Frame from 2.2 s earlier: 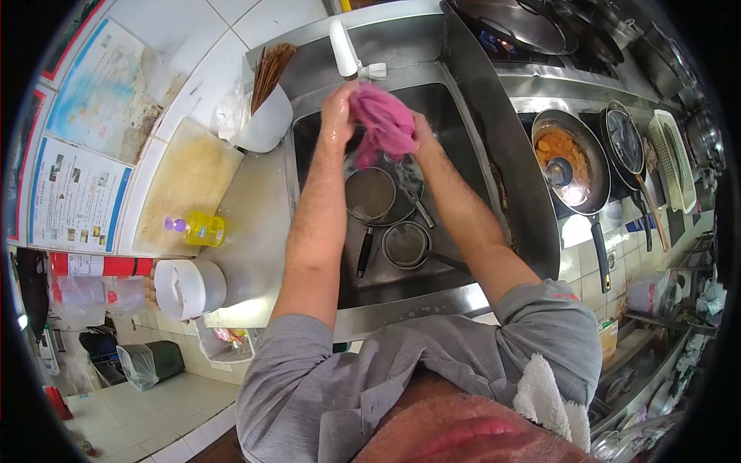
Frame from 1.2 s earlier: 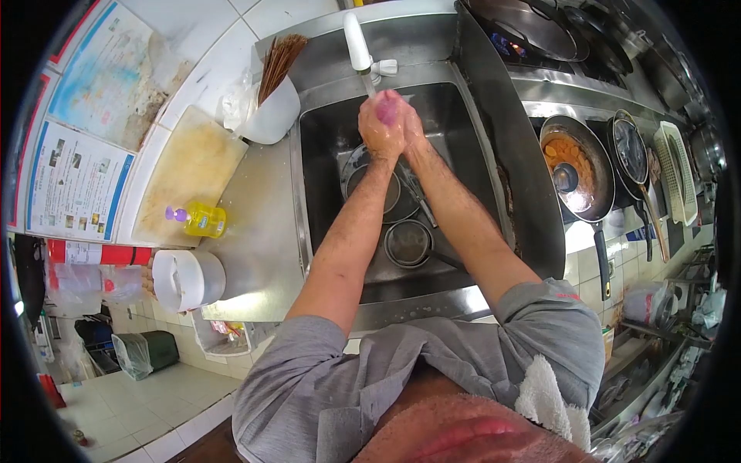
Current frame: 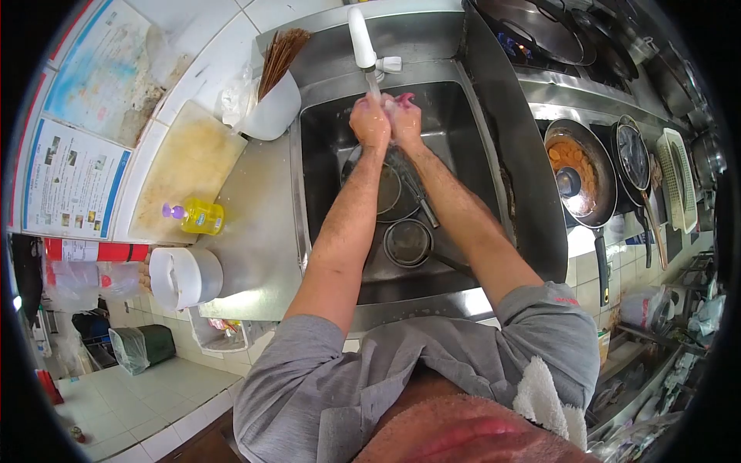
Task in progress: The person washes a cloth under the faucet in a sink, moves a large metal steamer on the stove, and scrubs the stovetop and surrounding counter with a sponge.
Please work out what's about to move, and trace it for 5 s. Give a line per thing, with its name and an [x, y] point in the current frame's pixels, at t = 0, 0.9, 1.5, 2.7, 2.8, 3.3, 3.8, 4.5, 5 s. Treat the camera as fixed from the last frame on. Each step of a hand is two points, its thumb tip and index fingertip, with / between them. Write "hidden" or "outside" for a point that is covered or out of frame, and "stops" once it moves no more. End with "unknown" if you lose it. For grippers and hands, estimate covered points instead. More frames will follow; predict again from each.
pink cloth: [394, 105] [398, 63] [392, 111] [384, 117] [384, 120] [378, 128] [382, 106] [386, 121] [396, 123]
left hand: [375, 89]/[377, 97] [414, 105]/[405, 89] [395, 102]/[386, 90] [379, 104]/[388, 104] [385, 104]/[391, 104] [375, 99]/[377, 98] [399, 94]/[384, 86] [389, 105]/[373, 96] [409, 119]/[393, 98]
right hand: [388, 94]/[383, 99] outside/[412, 0] [403, 96]/[385, 96] [382, 113]/[390, 114] [385, 116]/[391, 116] [385, 106]/[378, 100] [391, 92]/[375, 91] [398, 94]/[389, 104] [387, 52]/[390, 52]

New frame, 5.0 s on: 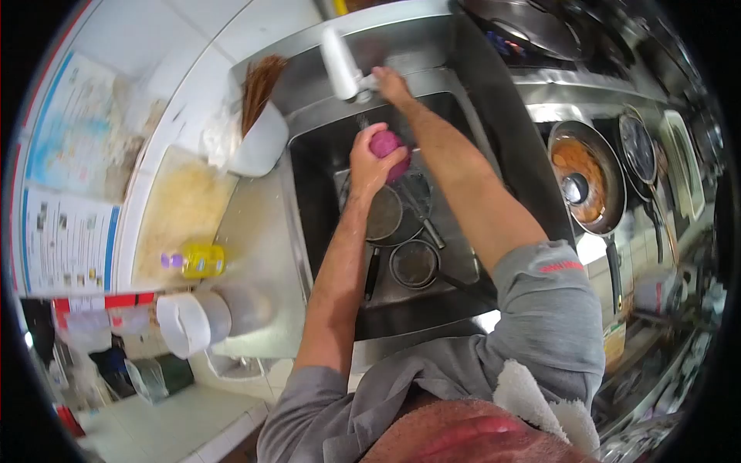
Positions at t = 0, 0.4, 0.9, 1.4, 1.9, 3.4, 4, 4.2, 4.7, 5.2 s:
pink cloth: [389, 152] [392, 195] [400, 260] [405, 307] [384, 333] [338, 399] [384, 347] [392, 333] [394, 292] [393, 286]
left hand: [403, 147]/[383, 124] [392, 172]/[389, 158] [417, 238]/[410, 233] [413, 275]/[426, 270] [376, 322]/[390, 297] [307, 420]/[340, 363] [384, 294]/[401, 268] [401, 286]/[418, 279] [401, 254]/[412, 246] [395, 252]/[389, 231]
right hand: [372, 68]/[375, 67] [412, 162]/[372, 193] [386, 281]/[391, 271] [460, 297]/[399, 298] [393, 317]/[363, 320] [391, 359]/[309, 364] [359, 338]/[363, 328] [371, 322]/[373, 307] [375, 287]/[392, 265] [383, 296]/[404, 275]

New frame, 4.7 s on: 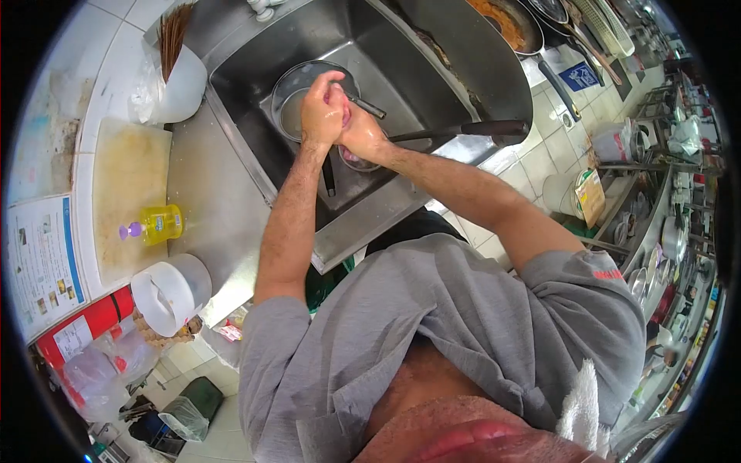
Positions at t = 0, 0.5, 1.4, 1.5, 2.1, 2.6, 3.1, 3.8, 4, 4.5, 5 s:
pink cloth: [346, 130] [344, 132] [590, 192] [613, 197] [641, 189] [645, 155] [659, 142] [673, 124] [659, 115] [675, 98] [667, 97]
left hand: [337, 84]/[344, 75] [333, 98]/[321, 84] [577, 188]/[580, 177] [590, 193]/[594, 181] [626, 190]/[627, 174] [641, 145]/[639, 139] [658, 141]/[654, 135] [668, 104]/[669, 105] [660, 97]/[660, 99] [670, 81]/[670, 82] [665, 80]/[664, 80]
right hand: [325, 132]/[335, 112] [337, 143]/[349, 114] [613, 197]/[606, 184] [637, 206]/[629, 196] [660, 179]/[659, 179] [667, 170]/[664, 170] [664, 145]/[659, 137] [681, 137]/[680, 133] [665, 123]/[664, 122] [683, 110]/[683, 109] [676, 109]/[674, 109]

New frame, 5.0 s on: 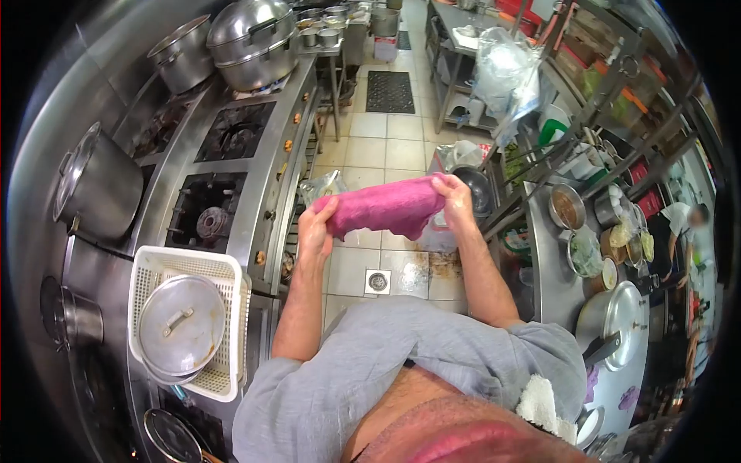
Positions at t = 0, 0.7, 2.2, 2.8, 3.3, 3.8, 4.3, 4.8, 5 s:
pink cloth: [386, 208] [361, 204] [377, 205] [435, 218] [451, 315] [476, 408] hidden hidden hidden
left hand: [335, 199]/[337, 195] [316, 203]/[312, 202] [359, 181]/[374, 184] [399, 187]/[402, 186] [464, 285]/[465, 293] [381, 292]/[375, 290] [374, 333]/[369, 333] [343, 290]/[341, 293] [331, 276]/[329, 280]
right hand: [433, 178]/[433, 171] [403, 180]/[412, 174] [402, 187]/[416, 177] [436, 210]/[442, 203] [461, 321]/[468, 314] [488, 409]/[490, 408] [479, 380]/[475, 381] [448, 304]/[449, 301] [438, 285]/[438, 286]

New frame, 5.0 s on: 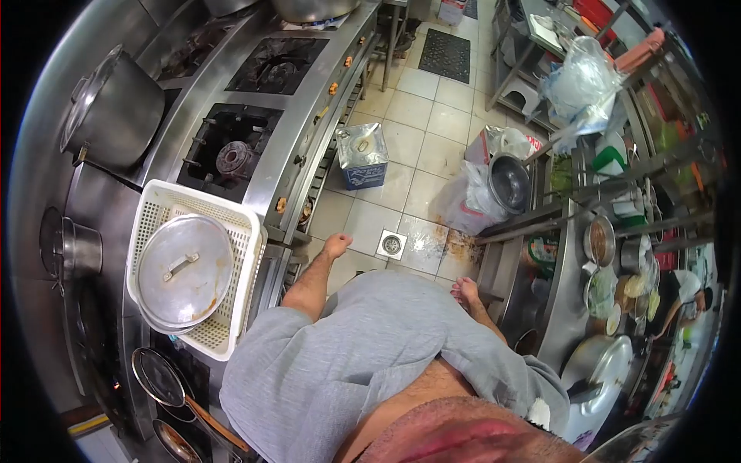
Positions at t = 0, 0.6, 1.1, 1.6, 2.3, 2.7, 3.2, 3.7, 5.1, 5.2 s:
large metal steamer with domed lid: [315, 8] [315, 8] [315, 8] [315, 8] [315, 8] [315, 8] outside outside outside outside
left hand: [352, 238]/[348, 241] [351, 220]/[351, 224] [355, 110]/[355, 115] [354, 70]/[348, 79] [347, 65]/[342, 66] [356, 51]/[357, 51] outside outside outside outside
right hand: [457, 275]/[456, 274] [448, 129]/[447, 132] [395, 106]/[394, 109] [389, 60]/[389, 64] outside outside outside outside outside outside

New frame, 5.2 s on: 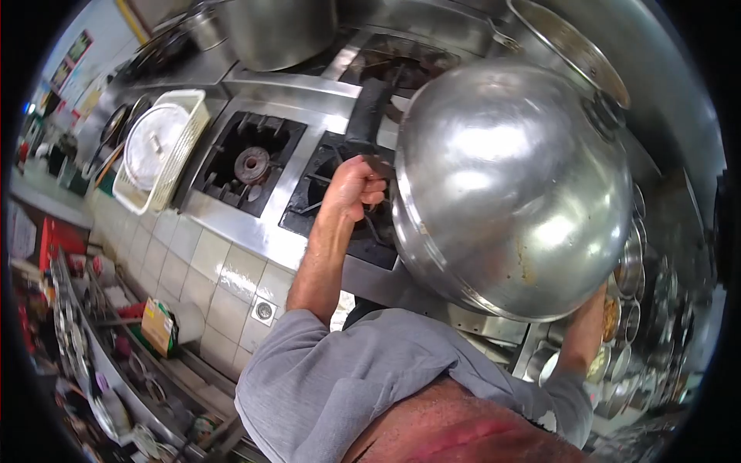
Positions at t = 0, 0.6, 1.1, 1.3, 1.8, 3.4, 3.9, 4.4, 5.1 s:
large metal steamer with domed lid: [511, 191] [500, 194] [459, 182] [430, 175] [351, 152] hidden hidden [310, 164] [264, 205]
left hand: [379, 167]/[369, 165] [368, 175]/[364, 169] [310, 174]/[307, 176] [280, 180]/[283, 174] [223, 200]/[234, 189] unknown
right hand: [605, 214]/[593, 211] [600, 220]/[589, 218] [572, 204]/[562, 203] [553, 181]/[543, 180] [484, 121]/[480, 124] unknown

